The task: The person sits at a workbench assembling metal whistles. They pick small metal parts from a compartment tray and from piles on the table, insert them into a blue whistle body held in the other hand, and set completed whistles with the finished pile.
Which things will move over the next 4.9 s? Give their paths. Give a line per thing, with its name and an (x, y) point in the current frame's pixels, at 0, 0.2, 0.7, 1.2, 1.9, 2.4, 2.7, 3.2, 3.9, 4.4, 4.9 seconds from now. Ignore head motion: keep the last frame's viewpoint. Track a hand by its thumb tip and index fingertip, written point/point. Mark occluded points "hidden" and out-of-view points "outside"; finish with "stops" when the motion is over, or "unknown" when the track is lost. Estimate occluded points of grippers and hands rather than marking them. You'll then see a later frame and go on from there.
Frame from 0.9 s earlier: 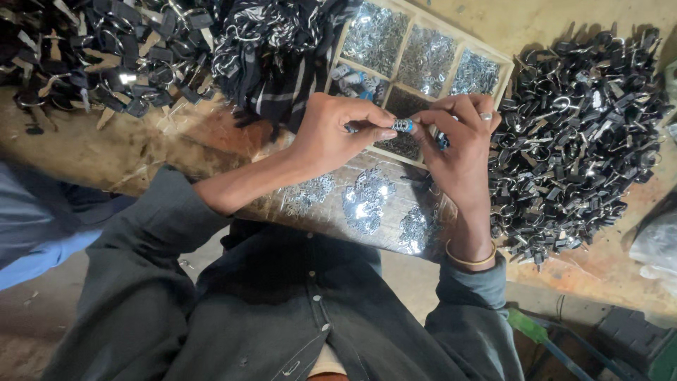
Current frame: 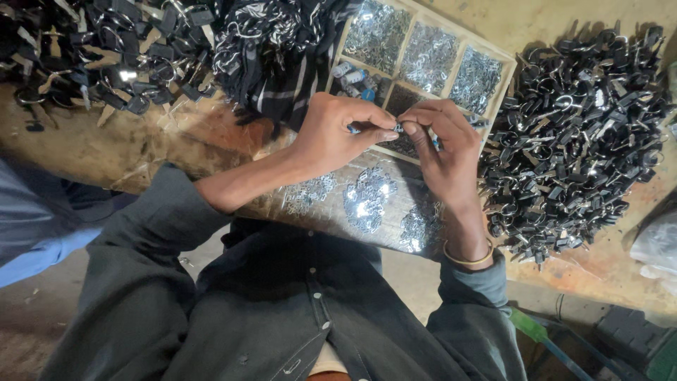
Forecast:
blue and silver slotted whistle body: (399, 128) (402, 125) (402, 126) (400, 129) (403, 124) (400, 136) (340, 220) (324, 245) (329, 239) (332, 236) (325, 232)
left hand: (392, 134)/(392, 122) (393, 131)/(394, 123) (392, 133)/(392, 123) (393, 134)/(393, 124) (394, 130)/(392, 120) (389, 142)/(387, 133) (331, 221)/(328, 210) (318, 250)/(317, 238) (323, 247)/(320, 235) (326, 244)/(324, 232) (316, 241)/(316, 234)
right hand: (405, 125)/(406, 117) (418, 117)/(416, 103) (417, 114)/(423, 114) (406, 120)/(411, 116) (430, 117)/(431, 111) (424, 202)/(431, 191) (363, 253)/(380, 248) (367, 256)/(373, 252) (368, 261)/(369, 259) (347, 243)/(356, 230) (330, 245)/(335, 242)

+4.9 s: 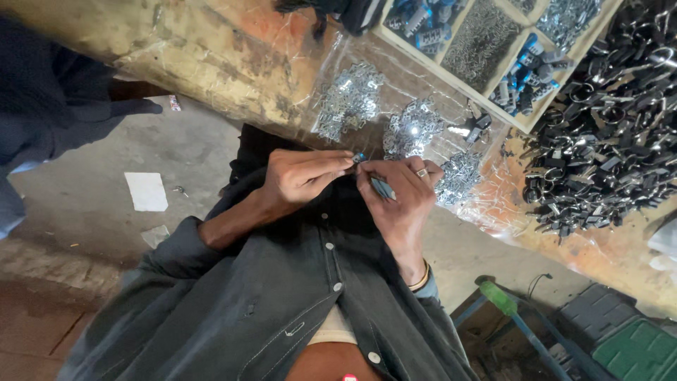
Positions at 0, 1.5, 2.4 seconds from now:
left hand: (343, 167)/(346, 159) (355, 179)/(355, 163) (347, 181)/(348, 166)
right hand: (361, 173)/(368, 169) (380, 177)/(386, 177) (381, 188)/(395, 179)

